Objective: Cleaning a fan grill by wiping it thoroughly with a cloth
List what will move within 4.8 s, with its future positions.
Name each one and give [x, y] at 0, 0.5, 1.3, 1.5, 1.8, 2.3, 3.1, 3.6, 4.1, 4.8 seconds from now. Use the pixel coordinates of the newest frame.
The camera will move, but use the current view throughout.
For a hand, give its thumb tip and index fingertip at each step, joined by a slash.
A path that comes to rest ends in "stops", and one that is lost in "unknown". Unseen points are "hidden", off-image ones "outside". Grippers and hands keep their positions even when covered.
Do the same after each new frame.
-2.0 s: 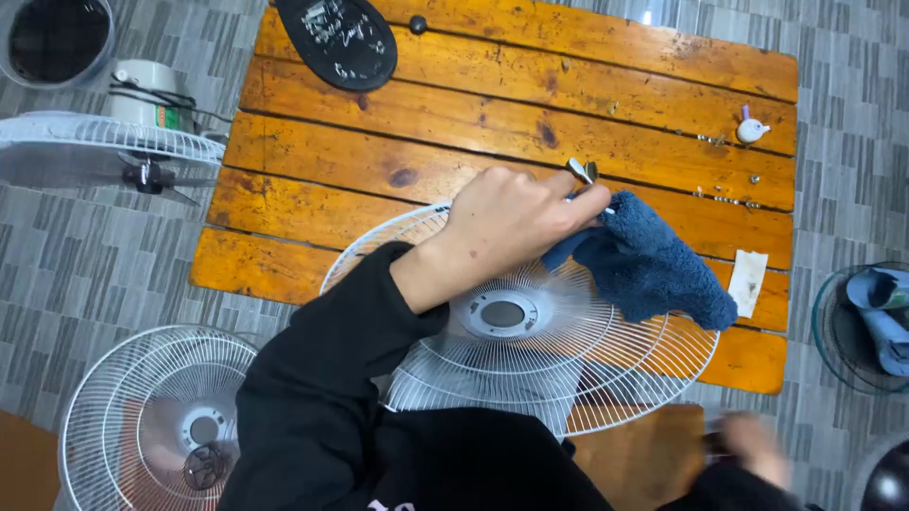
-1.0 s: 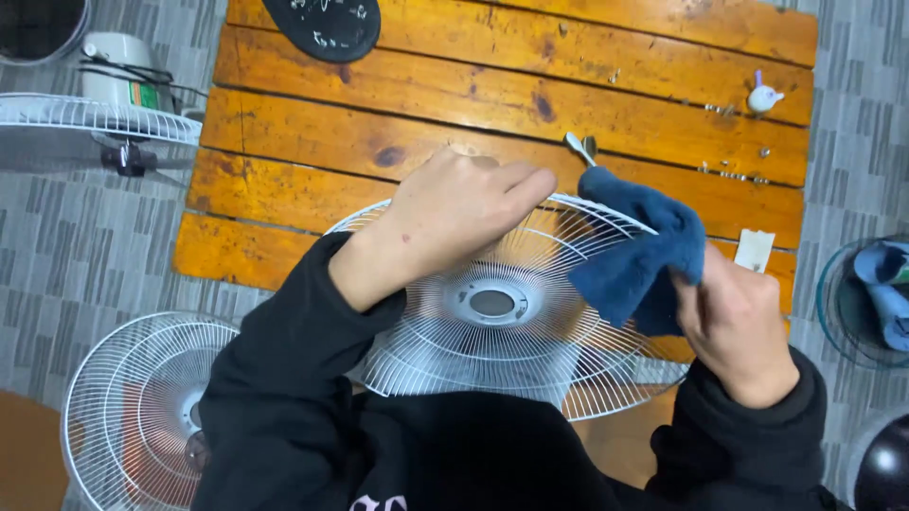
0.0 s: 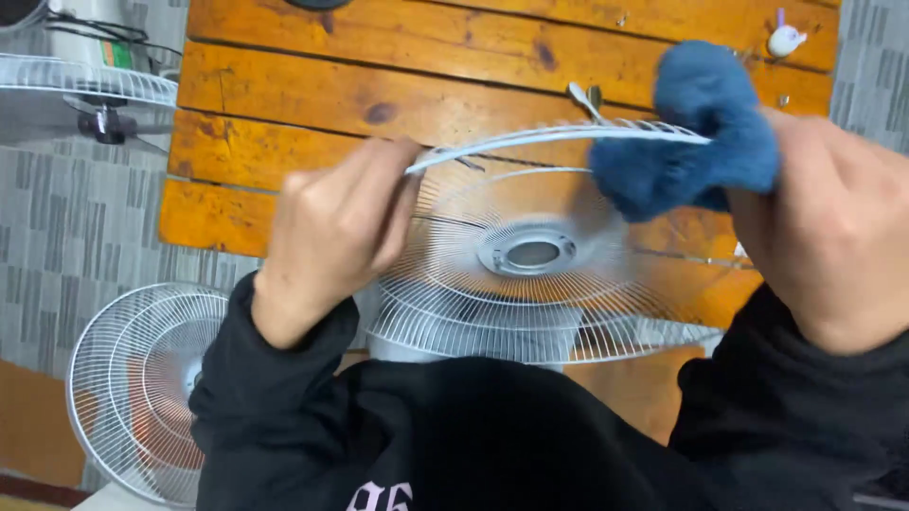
white wire fan grill: [531, 253] [517, 252] [520, 253] [526, 256] [534, 258] [528, 249] [493, 269] [476, 284] [461, 265] [457, 278]
blue cleaning cloth: [693, 139] [643, 181] [635, 186] [696, 220] [597, 178] [717, 195] [643, 173] [590, 174] [713, 223] [467, 203]
left hand: [409, 169]/[418, 123] [466, 161]/[491, 146] [472, 167]/[482, 154] [477, 175]/[488, 165] [527, 164]/[541, 153] [495, 168]/[507, 159] [447, 157]/[454, 145] [427, 169]/[431, 163] [344, 175]/[339, 160] [414, 173]/[390, 126]
right hand: [748, 143]/[753, 116] [691, 206]/[691, 170] [687, 218]/[687, 176] [747, 255]/[749, 241] [616, 183]/[621, 135] [654, 268]/[676, 143] [704, 207]/[692, 141] [651, 193]/[625, 133] [763, 225]/[756, 197] [541, 156]/[494, 91]

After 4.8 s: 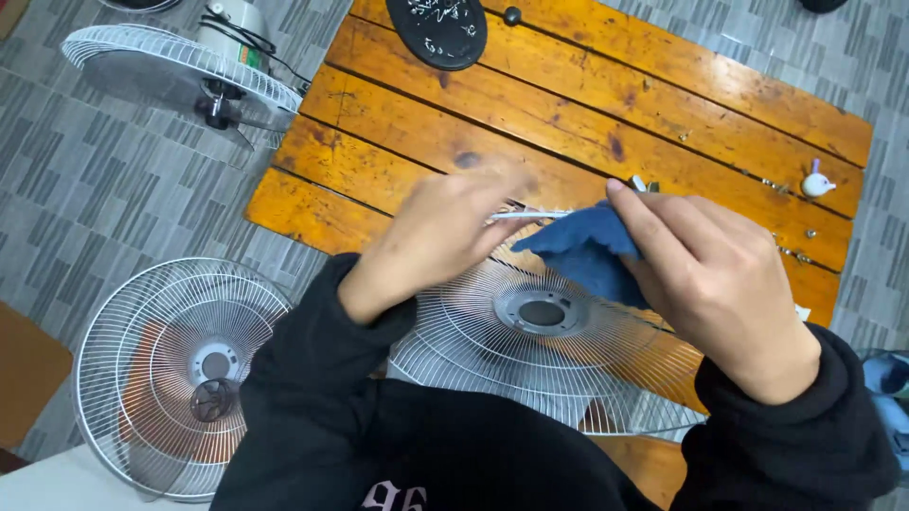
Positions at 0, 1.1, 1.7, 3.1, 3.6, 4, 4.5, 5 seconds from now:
white wire fan grill: [541, 312] [550, 318] [550, 327] [542, 318] [514, 313] [502, 310] [506, 305] [519, 313]
blue cleaning cloth: [589, 248] [638, 247] [645, 272] [707, 304] [686, 299] [727, 321] [664, 258] [711, 307]
left hand: [526, 223]/[519, 186] [497, 243]/[528, 221] [506, 251]/[529, 225] [465, 235]/[487, 209] [411, 236]/[435, 209] [400, 236]/[420, 210] [399, 231]/[409, 210] [422, 231]/[433, 212]
right hand: [632, 235]/[618, 181] [712, 283]/[714, 256] [671, 289]/[657, 230] [741, 346]/[743, 293] [688, 348]/[715, 283] [721, 349]/[732, 333] [675, 289]/[672, 272] [704, 326]/[733, 338]

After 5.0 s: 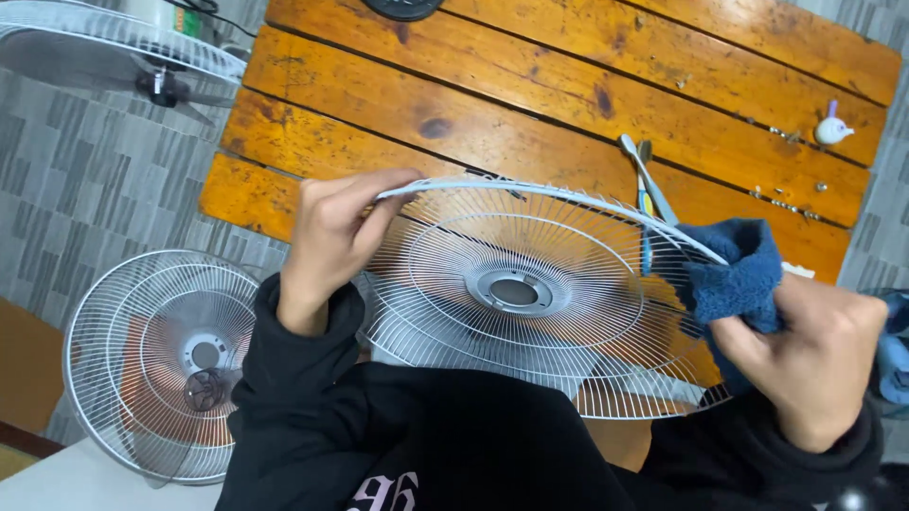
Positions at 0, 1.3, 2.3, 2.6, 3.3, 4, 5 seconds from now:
white wire fan grill: [513, 291] [532, 288] [551, 299] [548, 297] [554, 208] [594, 105] [499, 232]
blue cleaning cloth: [734, 280] [720, 209] [609, 205] [624, 212] [764, 318] [766, 215] [627, 297]
left hand: [401, 203]/[412, 180] [403, 199]/[413, 182] [465, 197]/[471, 184] [452, 203]/[459, 192] [330, 132]/[349, 119] [278, 59]/[284, 37] [351, 185]/[348, 148]
right hand: [725, 302]/[757, 316] [728, 248]/[783, 203] [597, 195]/[595, 147] [686, 230]/[677, 195] [718, 349]/[745, 364] [724, 207]/[759, 185] [655, 340]/[652, 317]

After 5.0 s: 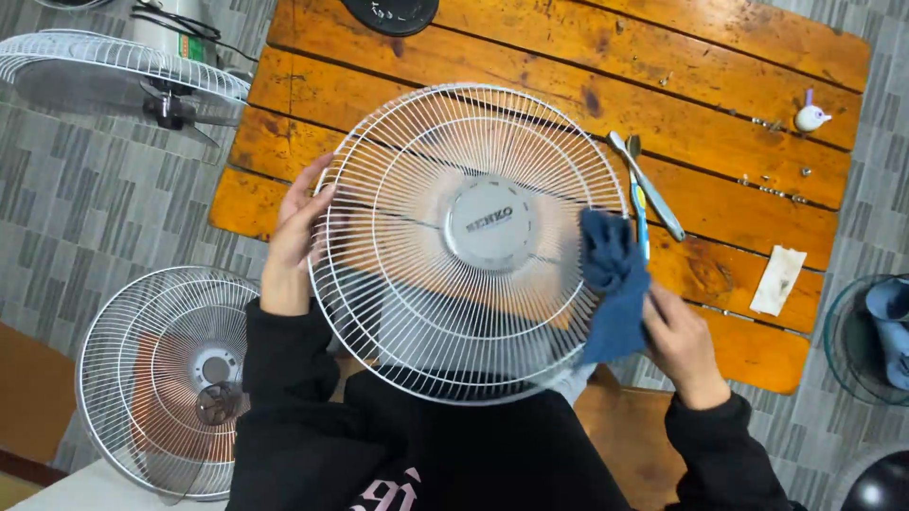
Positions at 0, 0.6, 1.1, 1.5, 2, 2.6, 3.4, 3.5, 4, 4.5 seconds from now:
white wire fan grill: [483, 230] [496, 244] [496, 242] [494, 242] [495, 238] [495, 239] [490, 235] stops
blue cleaning cloth: [614, 284] [582, 230] [596, 237] [511, 148] [510, 168] [535, 158] [528, 169] [520, 145] [513, 126] [525, 107]
left hand: [329, 196]/[323, 158] [421, 231]/[381, 196] [505, 278]/[489, 203] [510, 282]/[486, 210] [514, 278]/[485, 207] [519, 279]/[487, 210] [513, 273]/[482, 214] stops
right hand: [643, 323]/[639, 302] [578, 225]/[597, 183] [572, 272]/[582, 233] [512, 135]/[520, 122] [498, 160]/[513, 157] [501, 159]/[519, 166] [492, 170]/[513, 179] [497, 142]/[515, 154] [507, 114]/[522, 129] [523, 76]/[541, 91]

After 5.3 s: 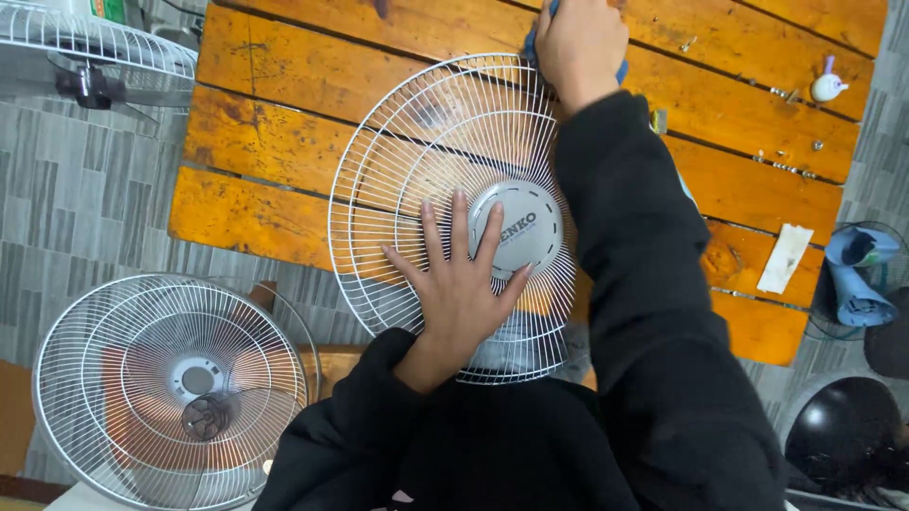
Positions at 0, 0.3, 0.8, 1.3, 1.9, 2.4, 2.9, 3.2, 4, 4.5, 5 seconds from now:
white wire fan grill: [507, 224] [504, 222] [506, 216] [507, 215] [504, 213] [508, 217] [506, 214] [507, 215] [506, 214] [509, 214] [518, 206]
blue cleaning cloth: [543, 43] [545, 129] [581, 42] [554, 137] [559, 161] [553, 47] [542, 110] [569, 47] [552, 116] [577, 59] [540, 142]
right hand: [546, 5]/[567, 16] [512, 135]/[541, 131] [593, 16]/[616, 14] [524, 141]/[545, 143] [522, 166]/[539, 163] [561, 31]/[583, 30] [550, 89]/[570, 88] [572, 38]/[595, 41] [538, 113]/[556, 112] [586, 36]/[607, 41] [540, 123]/[564, 131]

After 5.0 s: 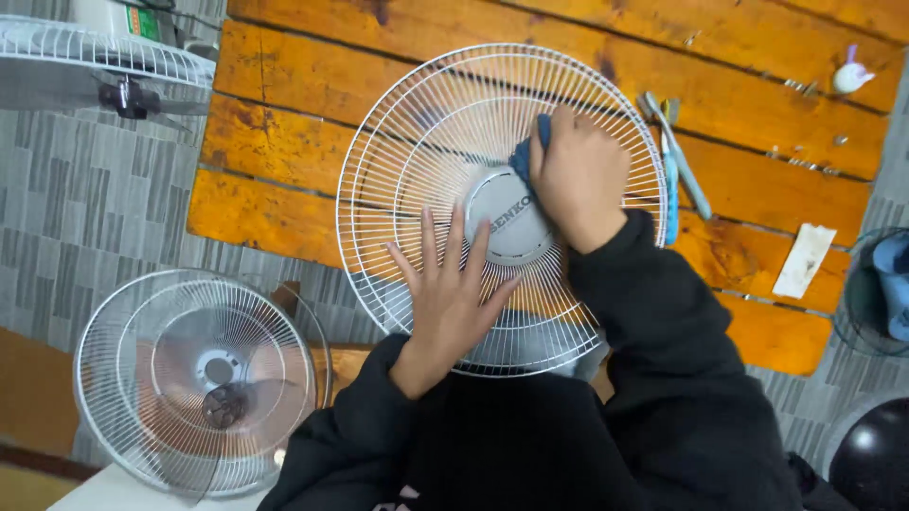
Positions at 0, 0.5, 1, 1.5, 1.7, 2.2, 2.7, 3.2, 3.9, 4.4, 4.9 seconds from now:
white wire fan grill: [508, 214] [502, 195] [517, 177] stops
blue cleaning cloth: [531, 152] [528, 134] [564, 87] [584, 53] [559, 141] [638, 14] [540, 134] [574, 21] outside [526, 113] outside
left hand: [518, 283]/[487, 228] outside [514, 293]/[501, 227] [531, 258]/[502, 193] [532, 261]/[507, 194] [534, 260]/[508, 196] [536, 263]/[507, 193] [538, 260]/[509, 194] [539, 260]/[512, 198] [538, 261]/[509, 201] [538, 270]/[511, 200]
right hand: [530, 134]/[555, 141] [539, 100]/[561, 117] [576, 55]/[599, 69] [589, 29]/[621, 27] [516, 138]/[546, 123] [632, 13]/[655, 16] [514, 137]/[538, 125] [574, 15]/[599, 19] outside [499, 129]/[519, 124] outside

